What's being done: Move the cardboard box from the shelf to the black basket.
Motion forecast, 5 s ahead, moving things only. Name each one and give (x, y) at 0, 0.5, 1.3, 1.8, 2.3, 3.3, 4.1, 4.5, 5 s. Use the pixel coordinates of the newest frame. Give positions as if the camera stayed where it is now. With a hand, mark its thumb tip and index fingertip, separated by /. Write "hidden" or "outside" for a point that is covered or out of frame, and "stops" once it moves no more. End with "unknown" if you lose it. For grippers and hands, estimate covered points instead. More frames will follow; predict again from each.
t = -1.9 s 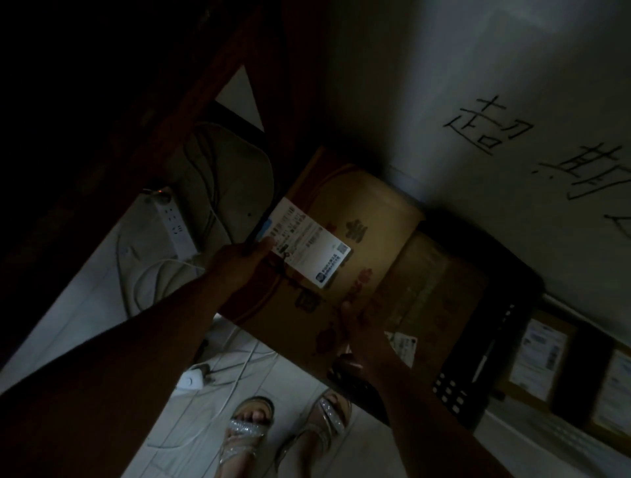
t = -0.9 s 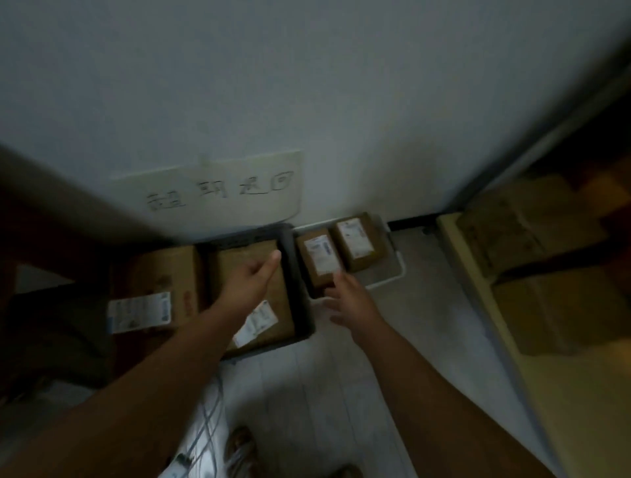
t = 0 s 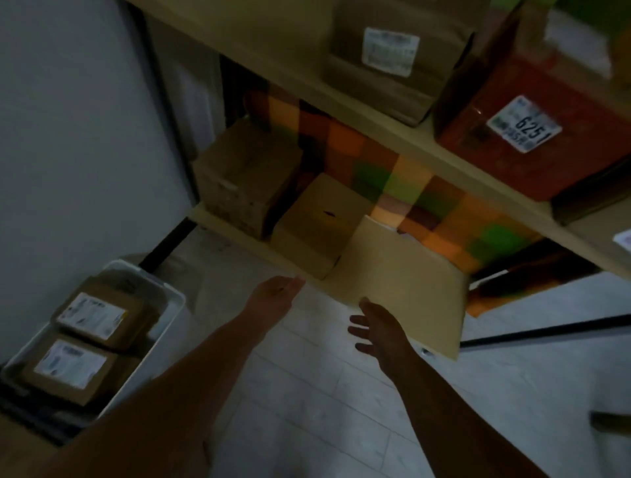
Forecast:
cardboard box with yellow tape: (321, 223) (321, 223) (319, 238) (342, 219) (333, 218) (351, 226) (335, 229) (337, 224) (327, 226)
left hand: (304, 275)/(299, 292) (291, 237)/(277, 242) (296, 235)/(291, 234) (304, 252)/(304, 240) (301, 241)/(299, 233) (336, 269)/(330, 245) (314, 255)/(315, 248) (301, 241)/(298, 221) (308, 235)/(296, 226)
right hand: (362, 300)/(358, 305) (339, 272)/(343, 275) (340, 260)/(333, 265) (357, 268)/(363, 257) (353, 272)/(364, 254) (339, 270)/(358, 258) (346, 267)/(367, 247) (343, 266)/(357, 260) (345, 264)/(355, 254)

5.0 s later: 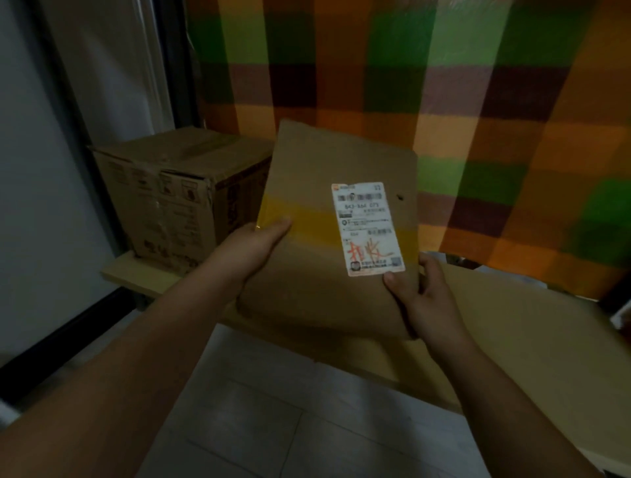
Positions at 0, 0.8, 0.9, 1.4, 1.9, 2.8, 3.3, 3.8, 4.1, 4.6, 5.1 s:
cardboard box with yellow tape: (333, 232) (355, 201) (355, 204) (347, 228) (348, 215) hidden hidden hidden hidden hidden hidden
left hand: (297, 208)/(276, 226) (290, 223)/(279, 203) (290, 225)/(286, 208) (293, 224)/(296, 221) (293, 217)/(297, 216) unknown
right hand: (386, 270)/(400, 249) (403, 270)/(421, 246) (402, 270)/(420, 245) (403, 267)/(415, 239) (417, 245)/(418, 231) (277, 95)/(247, 57) unknown

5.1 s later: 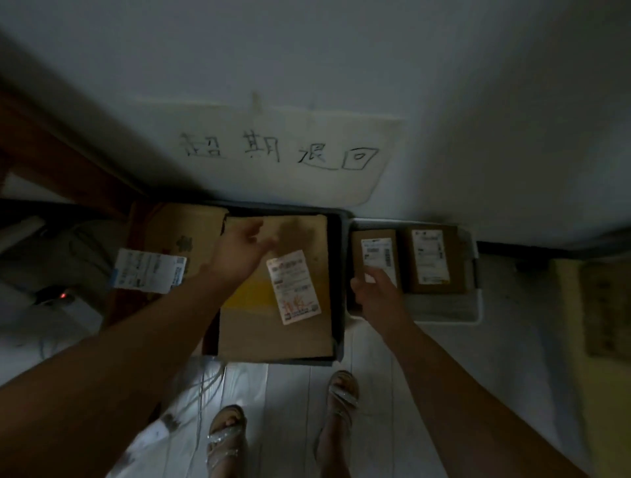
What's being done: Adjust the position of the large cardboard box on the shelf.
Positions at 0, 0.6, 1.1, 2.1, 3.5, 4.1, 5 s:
large printed cardboard noodle box: (606, 307) (606, 307) (606, 307) outside outside outside outside
left hand: (277, 237)/(262, 219) outside outside outside outside outside outside
right hand: (350, 277)/(360, 266) outside outside outside outside outside outside

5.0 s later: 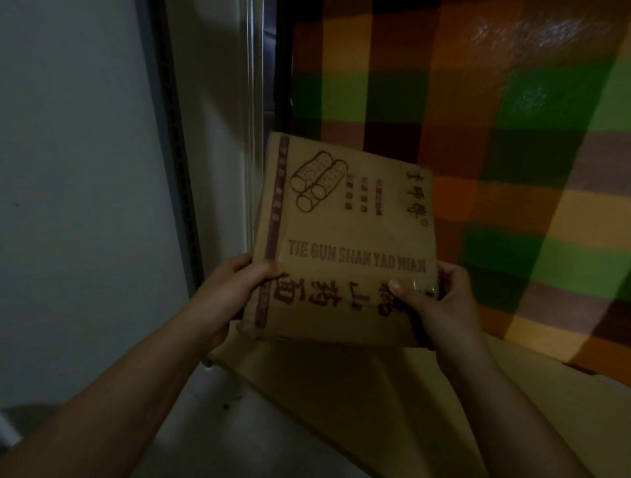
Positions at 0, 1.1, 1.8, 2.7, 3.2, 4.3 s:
large printed cardboard noodle box: (343, 241) (309, 252) (339, 228) (328, 237) (329, 240) outside
left hand: (289, 264)/(289, 266) (240, 219)/(244, 220) (267, 259)/(269, 225) (272, 254)/(276, 245) (274, 234)/(280, 234) outside
right hand: (388, 280)/(422, 260) (385, 290)/(401, 269) (382, 280)/(421, 229) (378, 267)/(411, 225) (383, 272)/(409, 236) unknown

